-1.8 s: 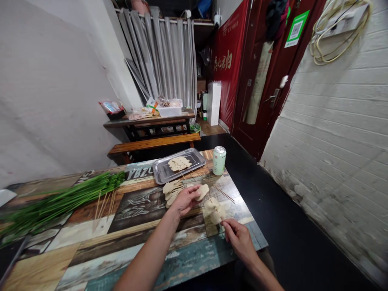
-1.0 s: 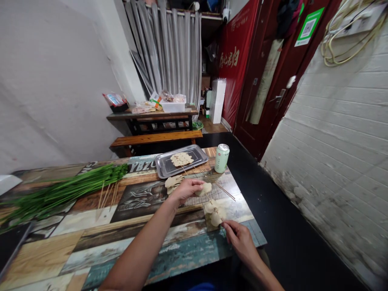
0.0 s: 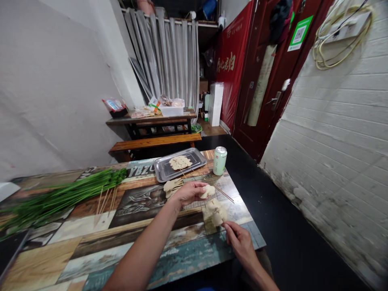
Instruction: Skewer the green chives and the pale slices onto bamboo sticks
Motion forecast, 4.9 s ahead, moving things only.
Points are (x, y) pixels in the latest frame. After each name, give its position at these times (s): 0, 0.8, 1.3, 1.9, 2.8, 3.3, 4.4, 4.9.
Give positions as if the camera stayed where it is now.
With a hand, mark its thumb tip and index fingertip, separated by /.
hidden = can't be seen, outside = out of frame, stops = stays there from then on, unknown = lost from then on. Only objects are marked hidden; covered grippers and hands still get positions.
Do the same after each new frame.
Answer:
bamboo skewers with pale slices: (216, 213) (216, 211) (217, 211) (218, 210) (221, 204) (216, 202) stops
pale oval slice: (209, 191) (212, 192) (212, 192) (214, 193) (215, 190) (212, 187) (210, 184) (210, 183)
left hand: (208, 191)/(210, 187) (211, 192)/(214, 188) (212, 191)/(214, 188) (214, 193)/(216, 188) (210, 185)/(213, 183) (219, 202)/(218, 200) (216, 202)/(214, 202) (217, 202)/(217, 204)
right hand: (226, 225)/(220, 226) (226, 224)/(220, 225) (226, 225)/(220, 223) (227, 224)/(221, 223) (228, 221)/(222, 222) (222, 217)/(217, 218) (219, 224)/(214, 229) (221, 222)/(216, 229)

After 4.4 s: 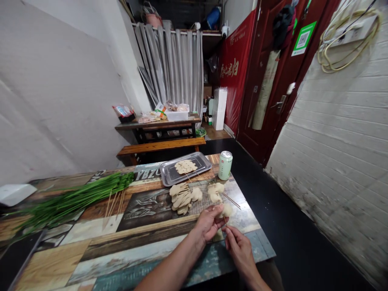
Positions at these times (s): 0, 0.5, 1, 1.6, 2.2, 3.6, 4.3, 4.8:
bamboo skewers with pale slices: (222, 206) (222, 207) (221, 207) (223, 207) (219, 212) (220, 208) (213, 198) (210, 198)
pale oval slice: (216, 188) (217, 187) (215, 190) (215, 190) (214, 191) (216, 192) (210, 187) (206, 185)
left hand: (223, 207)/(221, 207) (224, 208)/(224, 209) (218, 194)/(216, 195) (221, 200)/(219, 201) (212, 190)/(212, 190) (222, 210)/(222, 210) (214, 197)/(215, 201) (211, 196)/(213, 200)
right hand: (226, 230)/(221, 235) (228, 228)/(223, 235) (227, 230)/(222, 239) (227, 231)/(221, 234) (226, 232)/(221, 236) (226, 229)/(223, 238) (218, 217)/(215, 221) (212, 212)/(211, 218)

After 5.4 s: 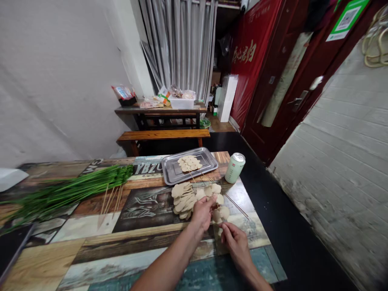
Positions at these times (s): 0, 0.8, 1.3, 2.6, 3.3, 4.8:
bamboo skewers with pale slices: (218, 209) (222, 215) (220, 217) (232, 218) (226, 228) (220, 223)
pale oval slice: (213, 189) (215, 193) (215, 196) (226, 202) (219, 212) (214, 209)
pale oval slice: (201, 193) (201, 193) hidden (202, 194) (206, 188) (206, 186)
left hand: (217, 196)/(216, 198) (217, 199)/(218, 199) (214, 195)/(213, 195) (208, 202)/(209, 209) (206, 190)/(205, 189) (207, 192)/(207, 188)
right hand: (223, 225)/(218, 229) (227, 233)/(221, 233) (226, 235)/(219, 238) (241, 239)/(234, 240) (240, 252)/(234, 262) (235, 248)/(227, 250)

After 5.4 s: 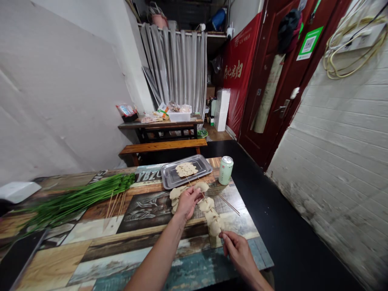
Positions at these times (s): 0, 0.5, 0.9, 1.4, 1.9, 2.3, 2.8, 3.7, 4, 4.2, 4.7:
bamboo skewers with pale slices: (212, 215) (212, 215) (212, 214) (213, 213) (212, 213) (213, 213) (214, 213) (214, 209) (218, 207) (216, 207) (214, 206)
pale oval slice: (207, 205) (207, 204) (207, 203) (208, 202) (209, 202) (210, 203) (210, 204) (210, 201) (213, 199) stops
pale oval slice: (202, 187) (202, 187) (203, 188) (206, 188) (207, 189) (208, 191) (208, 191) (209, 192) (212, 190) (211, 189) (208, 188)
left hand: (202, 190)/(203, 187) (201, 190)/(202, 188) (201, 190)/(202, 187) (206, 190)/(206, 188) (208, 191)/(208, 190) (209, 192)/(209, 191) (208, 193)/(208, 192) (205, 191)/(206, 189) (208, 194)/(209, 193) (209, 195)/(209, 192) (217, 208)/(216, 208)
right hand: (223, 234)/(218, 239) (223, 234)/(218, 238) (222, 234)/(217, 236) (222, 233)/(217, 237) (222, 232)/(217, 237) (223, 232)/(218, 241) (224, 233)/(221, 247) (224, 231)/(221, 240) (224, 229)/(220, 233) (224, 229)/(220, 237) (221, 224)/(217, 231)

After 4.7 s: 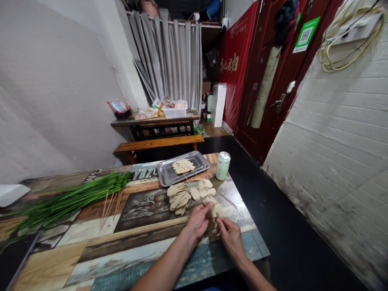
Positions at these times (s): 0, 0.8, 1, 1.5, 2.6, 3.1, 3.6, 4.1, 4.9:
bamboo skewers with pale slices: (212, 202) (210, 201) (210, 201) (209, 202) (203, 196) (203, 195) (204, 196) stops
left hand: (214, 204)/(214, 204) (214, 205)/(213, 209) (212, 204)/(212, 207) (211, 201)/(211, 202) (202, 195)/(205, 194) (204, 199)/(206, 199) (206, 198)/(207, 200) (204, 192)/(206, 193) (207, 195)/(207, 193)

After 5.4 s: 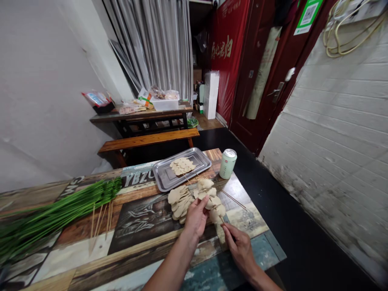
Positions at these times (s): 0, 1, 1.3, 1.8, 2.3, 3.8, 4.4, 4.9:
left hand: (209, 197)/(208, 195) (206, 195)/(204, 188) (204, 193)/(201, 187) (205, 193)/(204, 189) (205, 195)/(205, 193) (208, 197)/(205, 192) (213, 202)/(213, 201) (212, 199)/(212, 199)

